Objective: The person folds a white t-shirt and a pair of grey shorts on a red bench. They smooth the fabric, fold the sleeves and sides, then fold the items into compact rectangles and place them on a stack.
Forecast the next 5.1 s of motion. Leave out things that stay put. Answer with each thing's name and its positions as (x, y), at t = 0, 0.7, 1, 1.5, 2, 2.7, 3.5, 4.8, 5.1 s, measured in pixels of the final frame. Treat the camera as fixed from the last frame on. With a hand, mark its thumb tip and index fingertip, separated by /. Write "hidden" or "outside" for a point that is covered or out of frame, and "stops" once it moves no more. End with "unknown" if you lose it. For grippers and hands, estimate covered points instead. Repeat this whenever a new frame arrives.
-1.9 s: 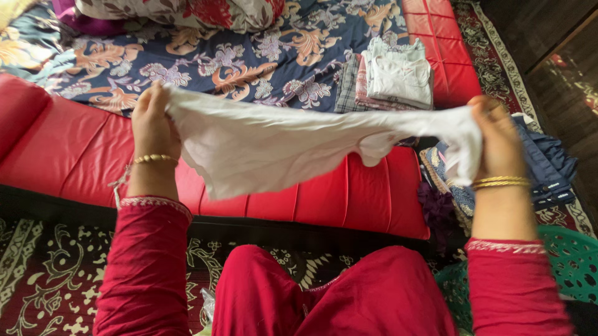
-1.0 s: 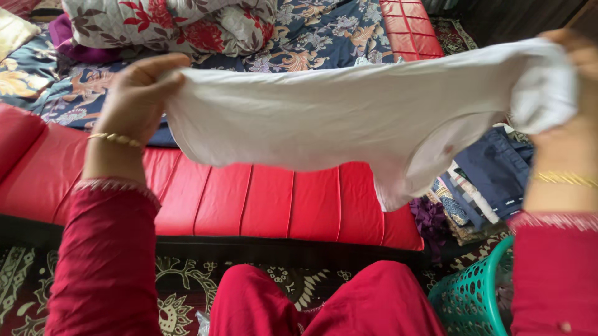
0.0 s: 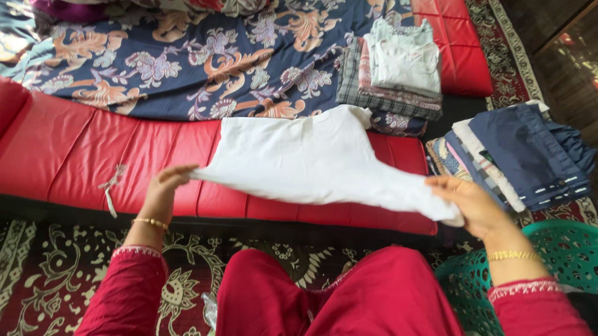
white t-shirt: (304, 161) (300, 171) (298, 166) (284, 169) (285, 172) (284, 173) (290, 172) stops
left hand: (186, 178)/(195, 165) (211, 182)/(206, 184) (213, 178)/(201, 171) (337, 181)/(328, 181) (343, 197)/(331, 200) (324, 182)/(316, 171) (335, 197)/(342, 189) (222, 179)/(220, 168) (237, 190)/(230, 180)
right hand: (437, 190)/(428, 185) (413, 161)/(411, 152) (391, 157)/(391, 144) (362, 193)/(356, 182) (361, 209)/(368, 197) (375, 205)/(376, 196) (350, 188)/(348, 180) (339, 197)/(337, 179) (351, 190)/(365, 182)

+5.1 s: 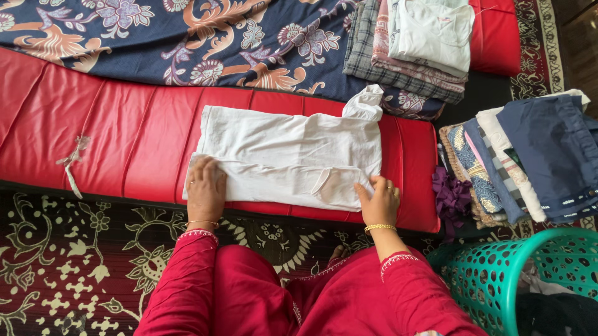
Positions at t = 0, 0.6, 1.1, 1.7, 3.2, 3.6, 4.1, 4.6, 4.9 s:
white t-shirt: (288, 157) (295, 158) (294, 158) (289, 160) (290, 162) (303, 166) (291, 160) (290, 172) (292, 171)
left hand: (224, 175)/(216, 162) (231, 185)/(215, 156) (242, 179)/(241, 165) (317, 175)/(305, 177) (304, 175)/(299, 153) (232, 120)/(227, 111) (208, 111)/(207, 107) (200, 151)/(205, 151) (256, 148)/(267, 140)
right hand: (357, 186)/(375, 178) (376, 192)/(389, 191) (342, 199)/(351, 193) (335, 204)/(343, 180) (358, 180)/(359, 178) (371, 122)/(382, 126) (381, 115)/(389, 101) (382, 173)/(385, 154) (392, 151)/(397, 147)

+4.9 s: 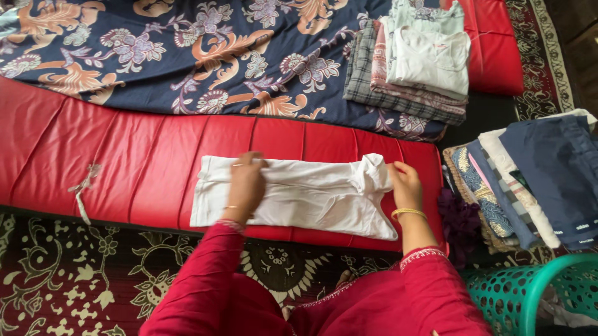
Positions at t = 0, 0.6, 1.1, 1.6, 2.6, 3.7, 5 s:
left hand: (257, 174)/(267, 166) (379, 189)/(376, 179) (367, 226)/(362, 220) (378, 249)/(393, 237) (313, 185)/(305, 162) (392, 237)/(395, 229) (338, 182)/(319, 151)
right hand: (392, 170)/(396, 166) (385, 180)/(383, 174) (380, 177)/(386, 180) (373, 180)/(381, 181) (397, 174)/(393, 179) (387, 177)/(385, 167) (386, 177)/(389, 169)

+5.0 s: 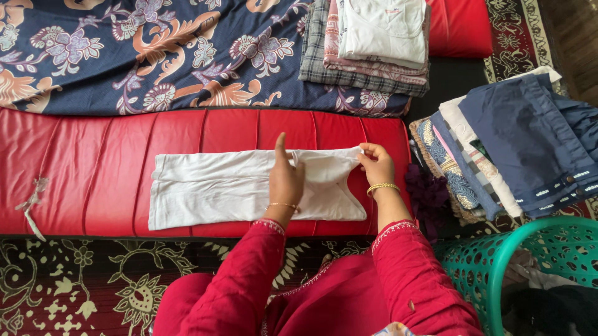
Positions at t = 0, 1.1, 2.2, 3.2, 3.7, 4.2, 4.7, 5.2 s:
left hand: (302, 164)/(280, 133) (309, 181)/(303, 155) (174, 176)/(155, 184) (162, 159)/(156, 165) (213, 156)/(215, 142) (176, 151)/(178, 143) (172, 144)/(173, 147) (175, 139)/(162, 141)
right hand: (358, 155)/(361, 146) (317, 166)/(315, 145) (291, 178)/(296, 151) (292, 180)/(296, 152) (294, 180)/(297, 151) stops

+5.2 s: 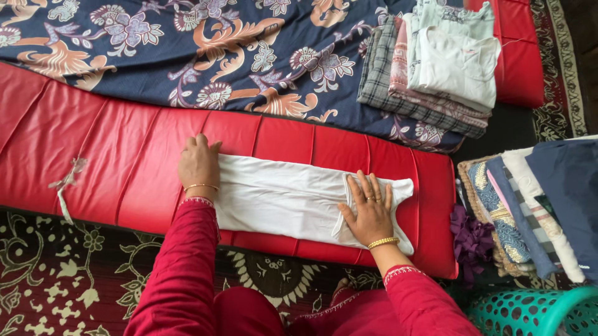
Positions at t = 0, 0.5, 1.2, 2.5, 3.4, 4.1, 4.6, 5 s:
white t-shirt: (304, 201) (305, 200) (304, 199) (337, 204) (336, 209) (340, 211) (373, 211) (370, 220)
left hand: (218, 142)/(204, 142) (222, 166)/(207, 154) (224, 176)/(202, 173) (350, 198)/(345, 176) (292, 194)/(276, 186) (286, 193)/(274, 192) (402, 222)/(397, 203) (378, 221)/(386, 212)
right hand: (340, 204)/(351, 175) (341, 205)/(353, 176) (337, 208)/(350, 178) (371, 189)/(370, 179) (342, 218)/(348, 192) (306, 260)/(325, 217) (430, 208)/(399, 196) (395, 214)/(398, 202)

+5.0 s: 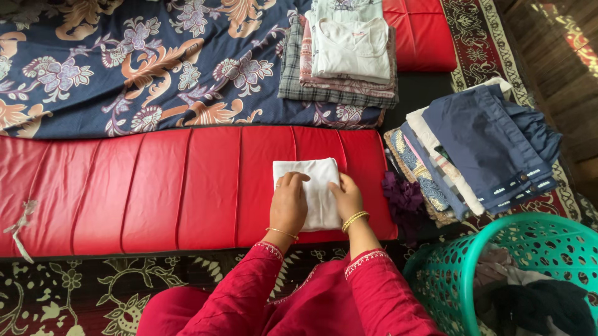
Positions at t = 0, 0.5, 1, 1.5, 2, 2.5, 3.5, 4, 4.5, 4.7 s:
white t-shirt: (308, 193) (306, 191) (308, 194) (317, 196) (364, 192) (369, 187) (361, 32) stops
left hand: (301, 188)/(307, 179) (311, 190)/(308, 168) (316, 188)/(304, 163) (304, 192)/(282, 184) (371, 221)/(362, 194) (348, 184)/(341, 170) (352, 105)/(333, 94) (470, 240)/(462, 211) (486, 333)/(498, 309) (474, 335)/(481, 310)
right hand: (329, 182)/(332, 172) (308, 180)/(307, 162) (320, 173)/(326, 154) (357, 182)/(354, 175) (375, 181)/(360, 171) (426, 183)/(398, 174) (387, 133)/(387, 120) (471, 240)/(470, 221) (503, 319)/(502, 305) (495, 324)/(497, 316)

